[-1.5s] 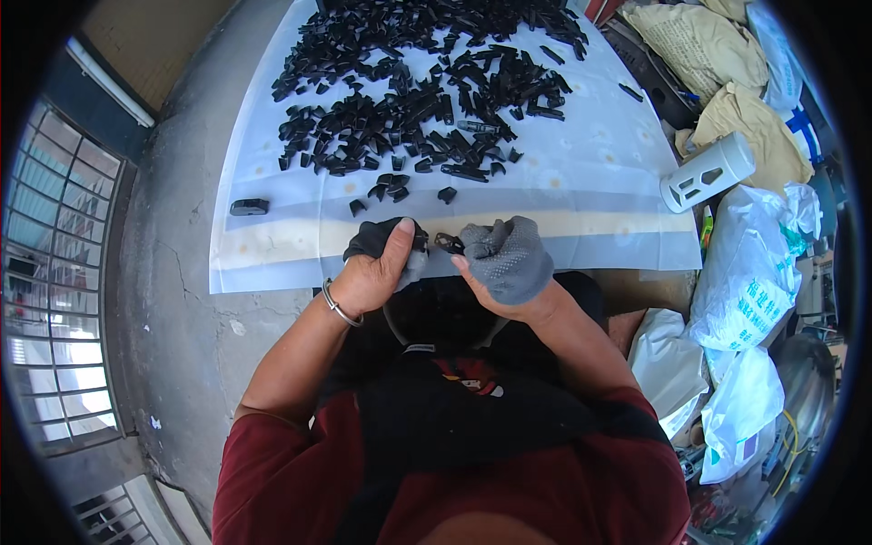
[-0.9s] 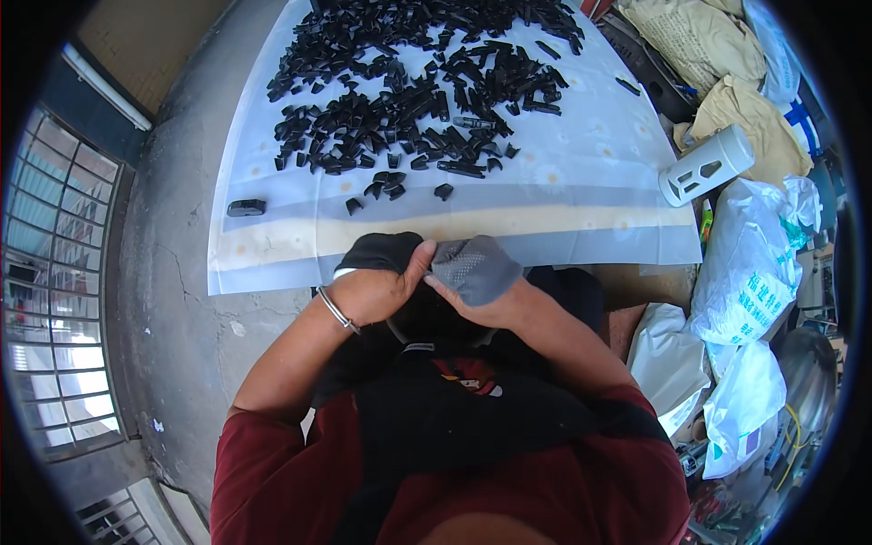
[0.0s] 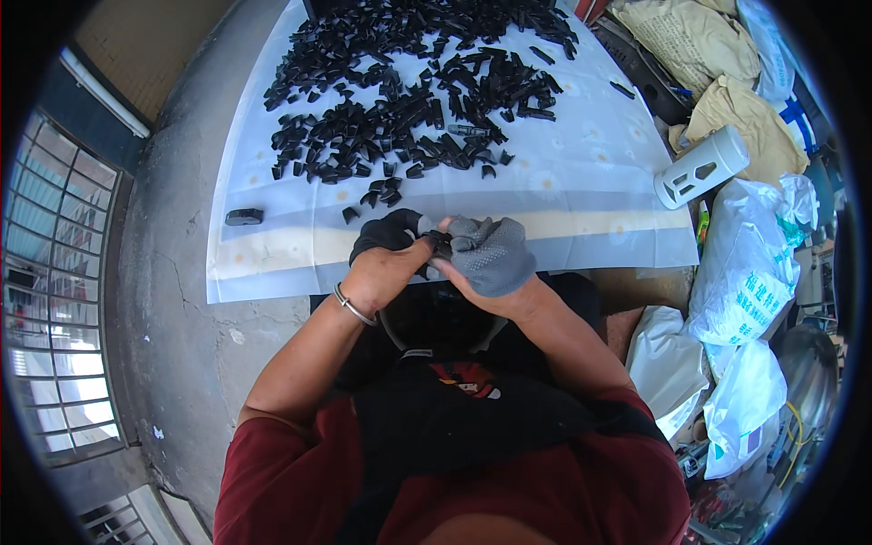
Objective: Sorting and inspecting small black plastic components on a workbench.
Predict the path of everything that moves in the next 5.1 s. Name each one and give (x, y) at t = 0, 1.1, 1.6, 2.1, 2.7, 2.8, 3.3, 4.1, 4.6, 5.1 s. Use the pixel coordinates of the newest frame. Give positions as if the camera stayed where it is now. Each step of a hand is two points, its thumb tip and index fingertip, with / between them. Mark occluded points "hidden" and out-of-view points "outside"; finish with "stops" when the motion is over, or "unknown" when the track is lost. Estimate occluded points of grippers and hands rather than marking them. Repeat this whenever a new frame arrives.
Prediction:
long black plastic clip part: hidden hidden hidden (450, 198) (423, 237) (413, 245) (418, 243) hidden hidden hidden
small black plastic cap: hidden hidden hidden (393, 210) (410, 226) (401, 223) (404, 224) hidden hidden hidden
left hand: (432, 239)/(429, 231) (414, 244)/(410, 260) (383, 201)/(387, 182) (394, 217)/(389, 195) (402, 231)/(405, 232) (398, 223)/(418, 230) (396, 223)/(405, 234) (404, 188)/(404, 176) (378, 187)/(377, 166) (408, 269)/(411, 229)
right hand: (443, 258)/(443, 233) (436, 278)/(431, 264) (452, 156)/(438, 153) (451, 212)/(458, 194) (413, 250)/(421, 223) (406, 258)/(414, 232) (432, 260)/(434, 245) (421, 143)/(415, 145) (462, 158)/(442, 150) (428, 277)/(413, 250)

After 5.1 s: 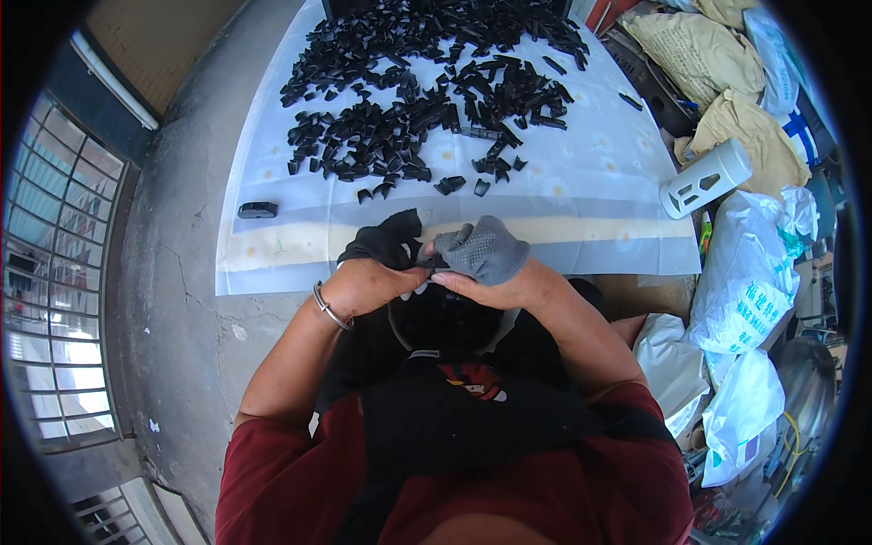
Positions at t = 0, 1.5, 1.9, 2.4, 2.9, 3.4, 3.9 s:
left hand: (421, 269)/(425, 230) (415, 229)/(410, 217) (407, 226)/(405, 220) (430, 243)/(438, 249) (413, 228)/(417, 250) (425, 214)/(413, 208) (425, 193)/(428, 185)
right hand: (442, 277)/(428, 251) (494, 130)/(497, 122) (481, 185)/(482, 158) (440, 265)/(441, 244) (451, 267)/(453, 256) (466, 190)/(470, 175) (464, 156)/(464, 143)

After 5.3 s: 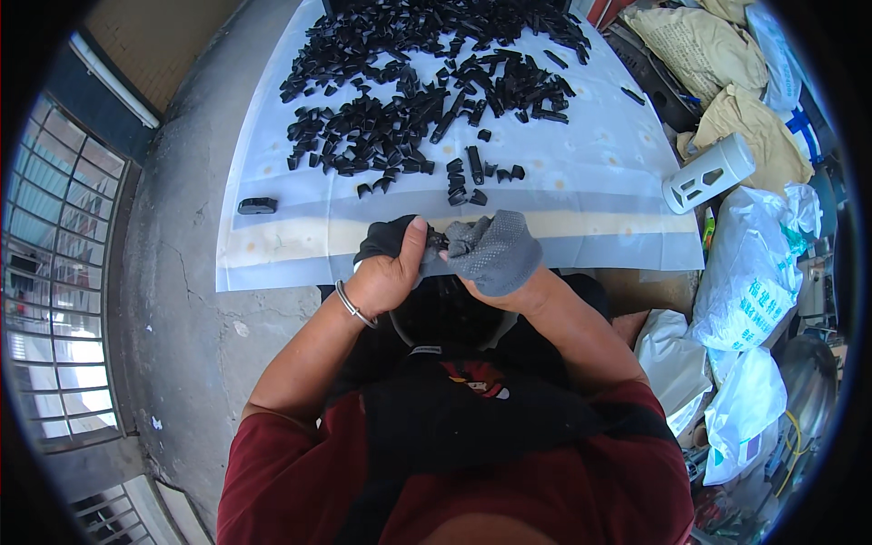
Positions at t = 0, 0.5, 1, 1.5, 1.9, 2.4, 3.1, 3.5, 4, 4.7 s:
long black plastic clip part: (474, 165) (474, 165) (474, 165) (464, 150) (462, 247) (437, 238) hidden hidden hidden hidden
long black plastic clip part: (444, 124) (444, 124) (444, 124) (444, 124) (444, 124) (444, 124) (444, 124) (444, 124) (446, 129) (446, 226)
left hand: (422, 222)/(422, 240) (434, 238)/(428, 255) (442, 228)/(431, 228) (427, 206)/(426, 193) (432, 262)/(441, 242) (410, 225)/(426, 238) (434, 234)/(433, 251) (464, 228)/(464, 213) (475, 211)/(475, 208) (444, 219)/(448, 211)
right hand: (450, 259)/(451, 245) (459, 276)/(452, 264) (491, 221)/(477, 194) (476, 168)/(470, 147) (445, 261)/(451, 230) (442, 257)/(451, 244) (445, 271)/(447, 257) (483, 166)/(482, 154) (466, 131)/(455, 117) (452, 238)/(451, 214)

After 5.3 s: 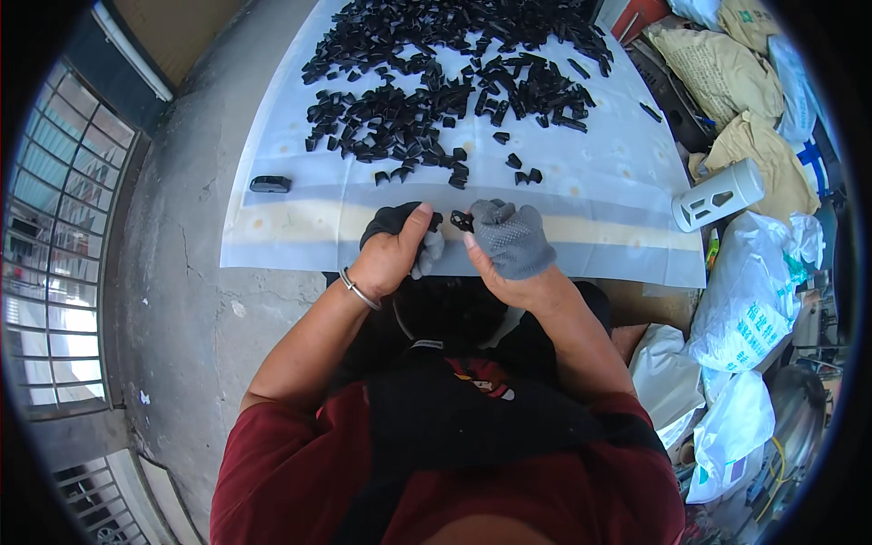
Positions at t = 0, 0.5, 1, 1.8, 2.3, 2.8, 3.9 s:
left hand: (429, 209)/(432, 230) (443, 221)/(442, 237) (402, 186)/(391, 193) (366, 61)/(368, 66) (366, 113)/(363, 93) (418, 121)/(421, 116) (382, 56)/(368, 45)
right hand: (462, 242)/(467, 225) (455, 255)/(457, 249) (554, 218)/(552, 208) (448, 110)/(432, 89) (553, 140)/(548, 121) (524, 105)/(525, 96) (469, 44)/(477, 29)

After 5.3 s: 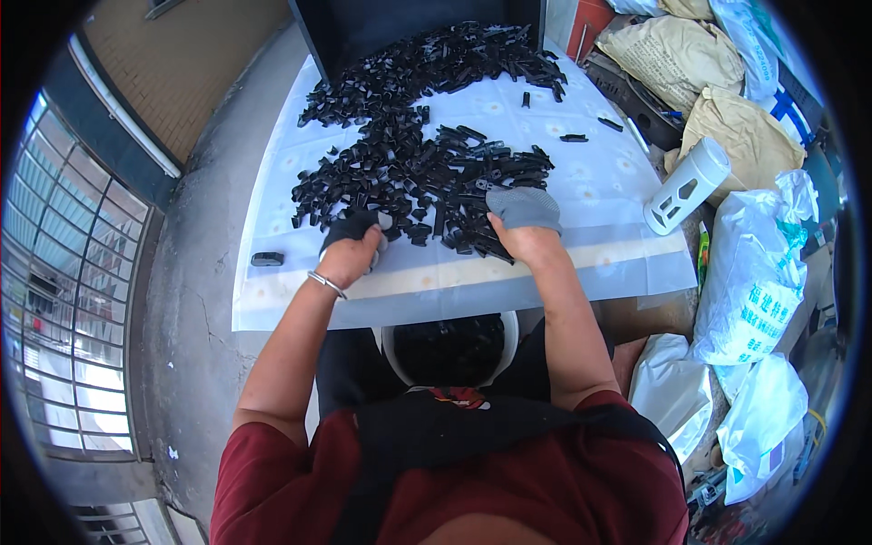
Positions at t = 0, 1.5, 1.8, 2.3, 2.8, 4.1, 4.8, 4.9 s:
long black plastic clip part: hidden (439, 266) (431, 297) (438, 298) hidden hidden hidden hidden
left hand: (376, 226)/(382, 222) (412, 284)/(405, 266) (423, 292)/(423, 287) (414, 281)/(422, 306) (427, 299)/(427, 311) (425, 246)/(423, 239) (419, 287)/(432, 292) (425, 291)/(436, 291)
right hand: (492, 214)/(497, 202) (446, 284)/(441, 267) (430, 314)/(436, 301) (452, 310)/(459, 297) (438, 329)/(434, 316) (489, 259)/(488, 243) (443, 320)/(445, 296) (443, 317)/(447, 291)

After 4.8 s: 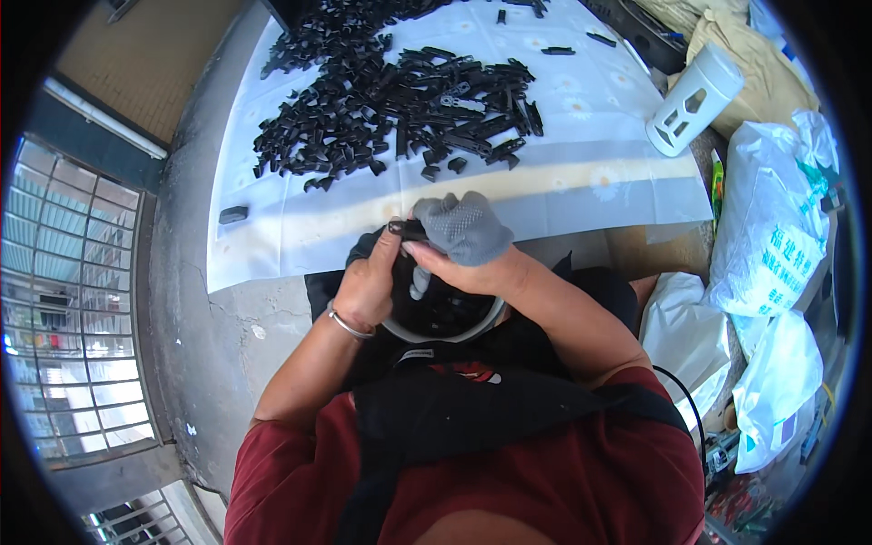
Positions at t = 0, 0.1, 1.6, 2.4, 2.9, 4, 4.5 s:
long black plastic clip part: hidden hidden hidden (420, 229) (399, 220) hidden hidden
left hand: (382, 219)/(403, 225) (387, 223)/(405, 222) (398, 178)/(408, 161) (411, 227)/(403, 181) (389, 210)/(411, 214) (402, 203)/(386, 201) (437, 169)/(443, 154)
right hand: (408, 255)/(410, 226) (409, 251)/(411, 221) (469, 146)/(454, 130) (435, 234)/(432, 212) (414, 239)/(411, 215) (466, 192)/(474, 174) (473, 156)/(477, 145)

